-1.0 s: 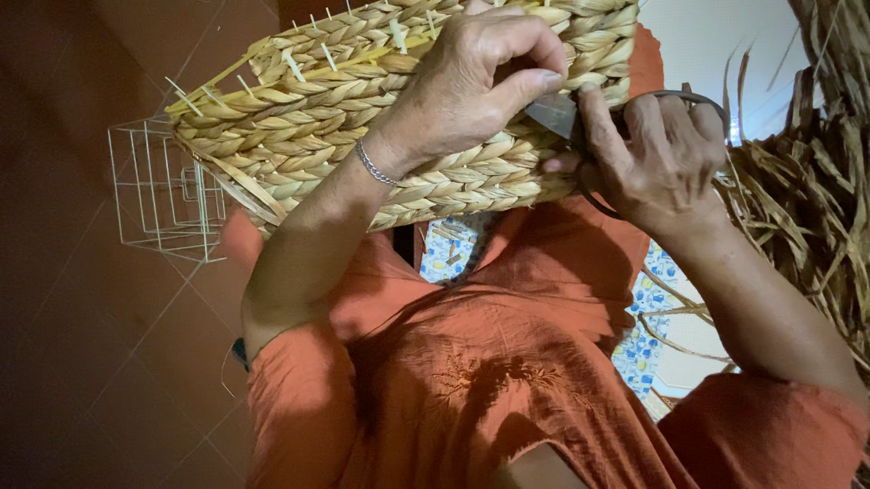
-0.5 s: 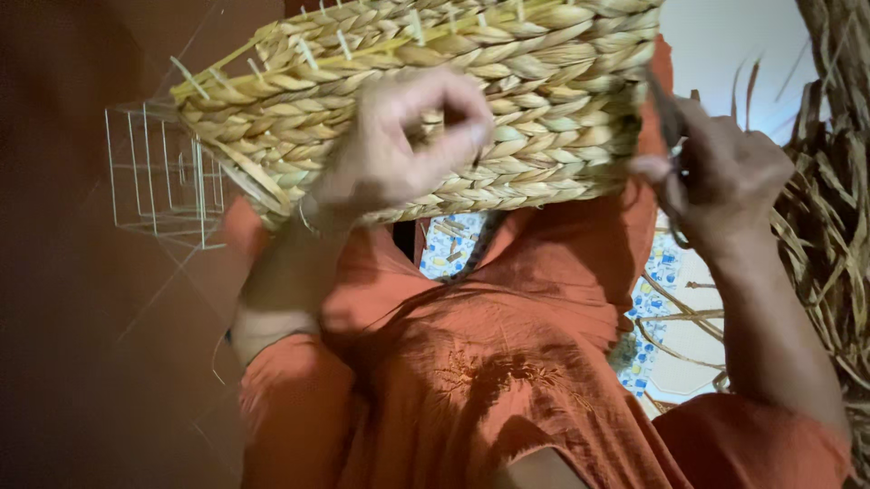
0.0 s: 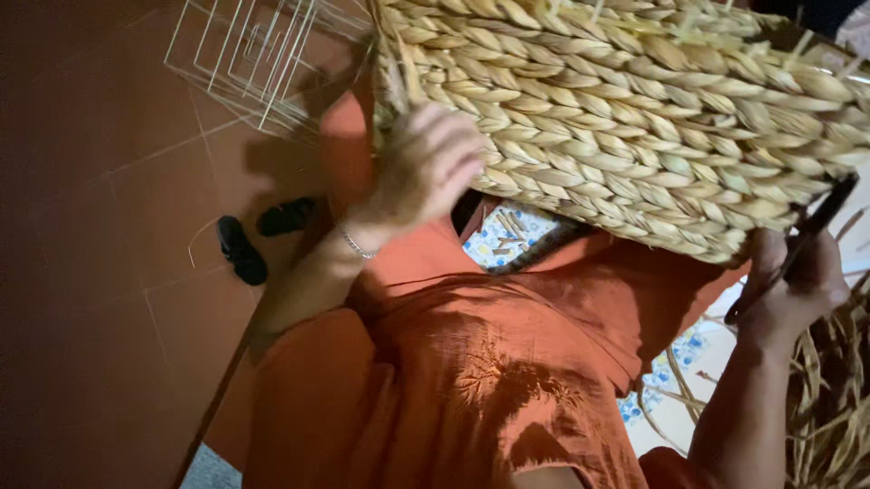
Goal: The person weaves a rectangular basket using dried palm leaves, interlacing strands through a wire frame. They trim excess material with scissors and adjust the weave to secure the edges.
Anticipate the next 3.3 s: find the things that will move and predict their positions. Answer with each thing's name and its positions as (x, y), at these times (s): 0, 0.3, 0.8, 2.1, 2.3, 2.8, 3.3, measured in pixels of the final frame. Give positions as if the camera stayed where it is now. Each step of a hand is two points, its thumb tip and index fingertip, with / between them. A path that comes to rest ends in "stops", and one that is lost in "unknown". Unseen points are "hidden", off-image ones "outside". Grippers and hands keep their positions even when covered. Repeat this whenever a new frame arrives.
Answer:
woven rectangular palm-leaf basket: (612, 115) (603, 115) (618, 124) (556, 92) (556, 92) (561, 94) (571, 127)
large dark metal scissors: (795, 244) (803, 243) (810, 253) (524, 158) (527, 160) (538, 175) (591, 260)
left hand: (491, 162)/(483, 150) (371, 81)/(355, 57) (418, 118)/(408, 125) (450, 138)/(444, 142) (447, 136)/(442, 140) (445, 158)/(438, 175) (427, 168)/(415, 154)
right hand: (768, 240)/(783, 228) (776, 236)/(787, 234) (788, 232)/(799, 227) (499, 153)/(530, 178) (497, 156)/(534, 179) (517, 182)/(538, 191) (573, 271)/(569, 257)

